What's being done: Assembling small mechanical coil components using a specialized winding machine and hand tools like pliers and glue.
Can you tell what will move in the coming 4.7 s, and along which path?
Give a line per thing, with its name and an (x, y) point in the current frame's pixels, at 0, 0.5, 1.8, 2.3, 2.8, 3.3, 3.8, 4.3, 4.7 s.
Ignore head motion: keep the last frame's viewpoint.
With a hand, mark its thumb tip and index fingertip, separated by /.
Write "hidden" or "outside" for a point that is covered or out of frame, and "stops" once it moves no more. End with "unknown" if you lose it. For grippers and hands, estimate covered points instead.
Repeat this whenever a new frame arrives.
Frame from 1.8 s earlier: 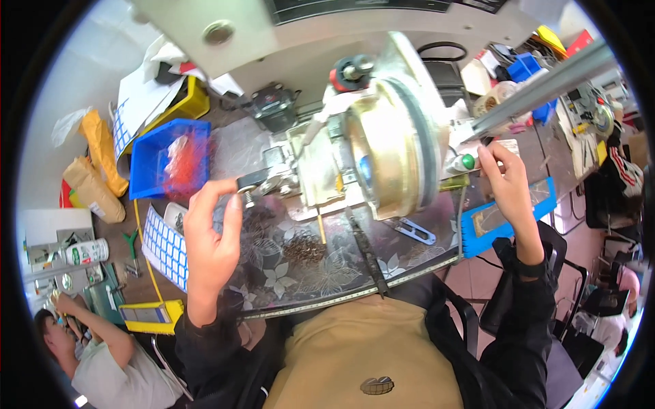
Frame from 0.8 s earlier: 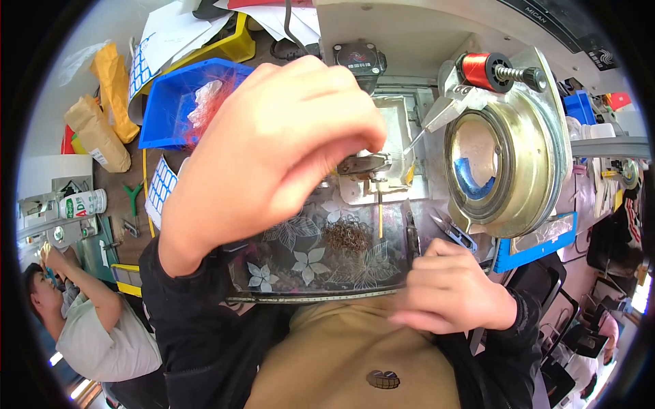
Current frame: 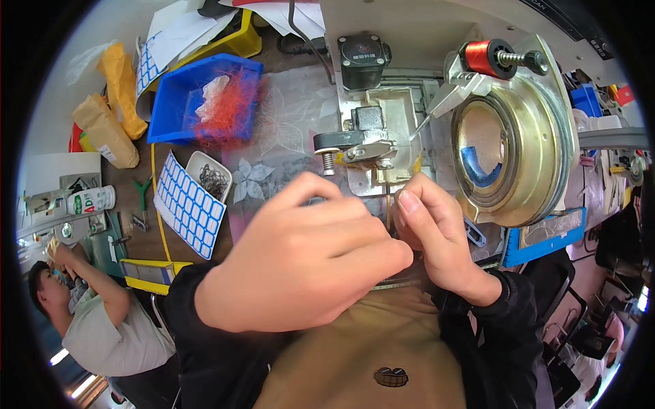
blue thread snips: (473, 232) (473, 232) (473, 232) (473, 232) (473, 232) (473, 232) (473, 232) (473, 232) (459, 221)
wooden cotton swab: (389, 207) (389, 207) (389, 207) (395, 199) (458, 256) (459, 245) (395, 197) (399, 204) (399, 204)
left hand: (370, 260)/(389, 260) (374, 121)/(400, 108) (358, 238)/(375, 240) (358, 223)/(379, 227) (359, 227)/(376, 226) (361, 227)/(378, 223) (358, 230)/(371, 226) (354, 226)/(374, 235) (288, 169)/(302, 169)
right hand: (403, 197)/(402, 218) (393, 136)/(385, 154) (397, 226)/(381, 193) (387, 237)/(387, 224) (449, 380)/(473, 353) (448, 374)/(477, 342) (383, 246)/(402, 236) (466, 253)/(478, 261) (464, 231)/(472, 239)

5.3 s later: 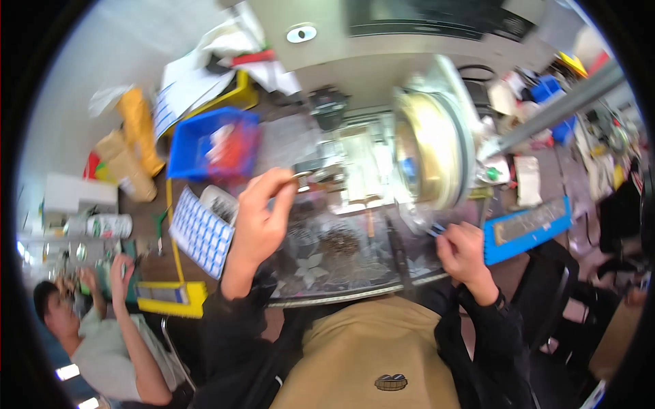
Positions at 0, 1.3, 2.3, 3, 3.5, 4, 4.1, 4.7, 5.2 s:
blue thread snips: (435, 230) (420, 225) (425, 229) (436, 224) (372, 259) (352, 210) (354, 203) (359, 177) (348, 192)
left hand: (289, 188)/(294, 181) (261, 186)/(262, 157) (279, 187)/(283, 151) (312, 193)/(326, 185) (320, 193)/(329, 189) stops
right hand: (436, 236)/(446, 244) (412, 235)/(422, 237) (415, 240)/(423, 236) (438, 228)/(437, 222) (377, 275)/(367, 262) (370, 207)/(350, 233) (372, 199)/(349, 224) (373, 176)/(354, 199) (365, 191)/(346, 217)

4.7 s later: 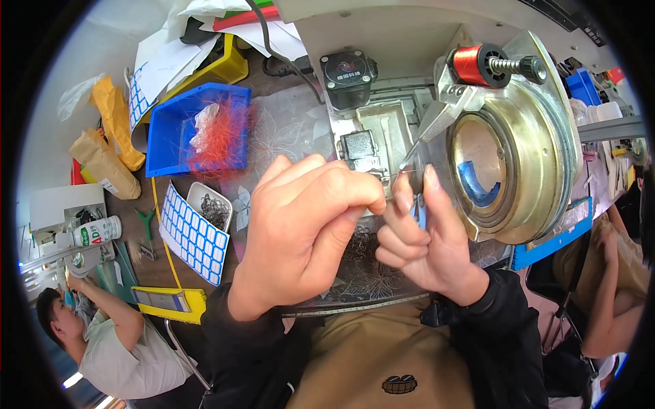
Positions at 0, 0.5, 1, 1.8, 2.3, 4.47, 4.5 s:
blue thread snips: (418, 189) (403, 212) (411, 194) (403, 194) (402, 196) (500, 287) (499, 281)
left hand: (358, 200)/(366, 206) (359, 201)/(367, 206) (352, 204)/(364, 208) (349, 206)/(365, 210) (359, 212)/(370, 213) (176, 124)/(157, 98) (175, 123)/(158, 98)
right hand: (422, 175)/(398, 209) (412, 196)/(386, 231) (418, 183)/(390, 222) (412, 186)/(389, 225) (413, 187)/(395, 228) (509, 248)/(459, 289) (509, 242)/(464, 284)

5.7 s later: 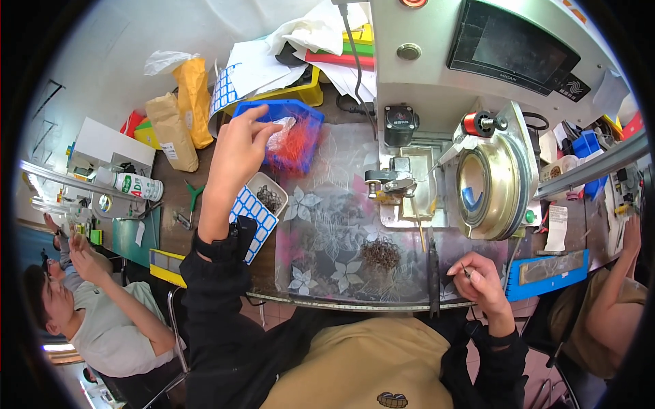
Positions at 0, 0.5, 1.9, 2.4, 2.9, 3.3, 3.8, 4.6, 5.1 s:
small yellow rectangular case: hidden hidden (385, 196) (384, 198) (388, 199) (388, 200) (387, 200) (367, 191) (367, 191)
tiny wire-wound metal component: hidden hidden hidden hidden (424, 182) (424, 183) (426, 188) (421, 243) (412, 233)
left hand: (270, 124)/(260, 105) (274, 127)/(285, 116) (339, 187)/(349, 160) (388, 205)/(390, 178) (388, 205)/(389, 174) (385, 206)/(387, 173) (367, 198)/(386, 171) (375, 224)/(376, 200) (403, 242)/(400, 232)

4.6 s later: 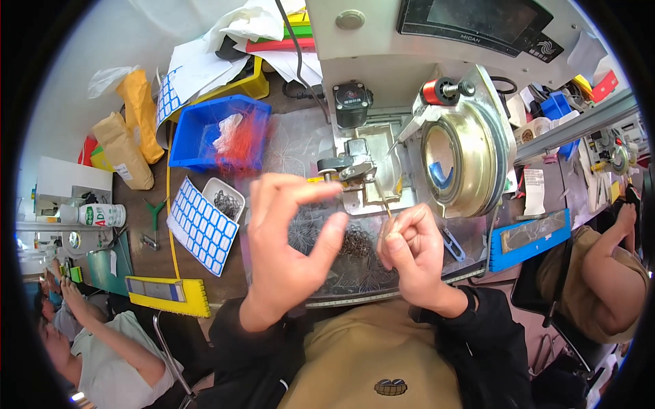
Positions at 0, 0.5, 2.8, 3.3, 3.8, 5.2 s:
translucent glue bottle: hidden hidden (522, 242) (514, 241) (501, 241) (589, 126)
tiny wire-wound metal component: (391, 230) (378, 221) (390, 228) (392, 228) (394, 228) (369, 224)
left hand: (336, 218)/(333, 191) (370, 232)/(365, 222) (382, 229)/(377, 220) unknown
right hand: (385, 235)/(393, 227) (381, 226)/(389, 220) (530, 275)/(505, 230) (500, 251)/(494, 198) (492, 254)/(508, 182) (584, 122)/(584, 118)

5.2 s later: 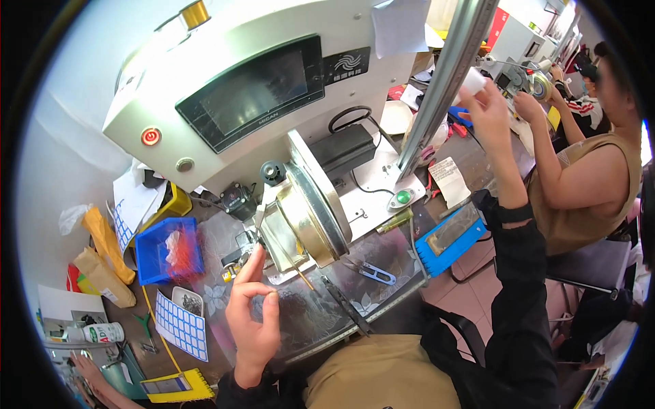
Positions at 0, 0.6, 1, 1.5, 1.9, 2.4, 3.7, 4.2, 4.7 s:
black utility knife: (345, 304) (345, 304) (352, 309) (377, 284) (381, 295) (297, 314) (302, 328) (294, 333) (299, 333)
tiny wire-wound metal component: (275, 291) (282, 289) (284, 289) (288, 288) (288, 287) hidden (290, 290) stops
right hand: (461, 85)/(464, 80) (411, 280)/(376, 266) (373, 335)/(363, 333) (356, 279)/(354, 274) (347, 295)/(343, 275) (314, 341)/(306, 295) (300, 339)/(302, 306) (300, 350)/(304, 315) (299, 345)/(304, 310)

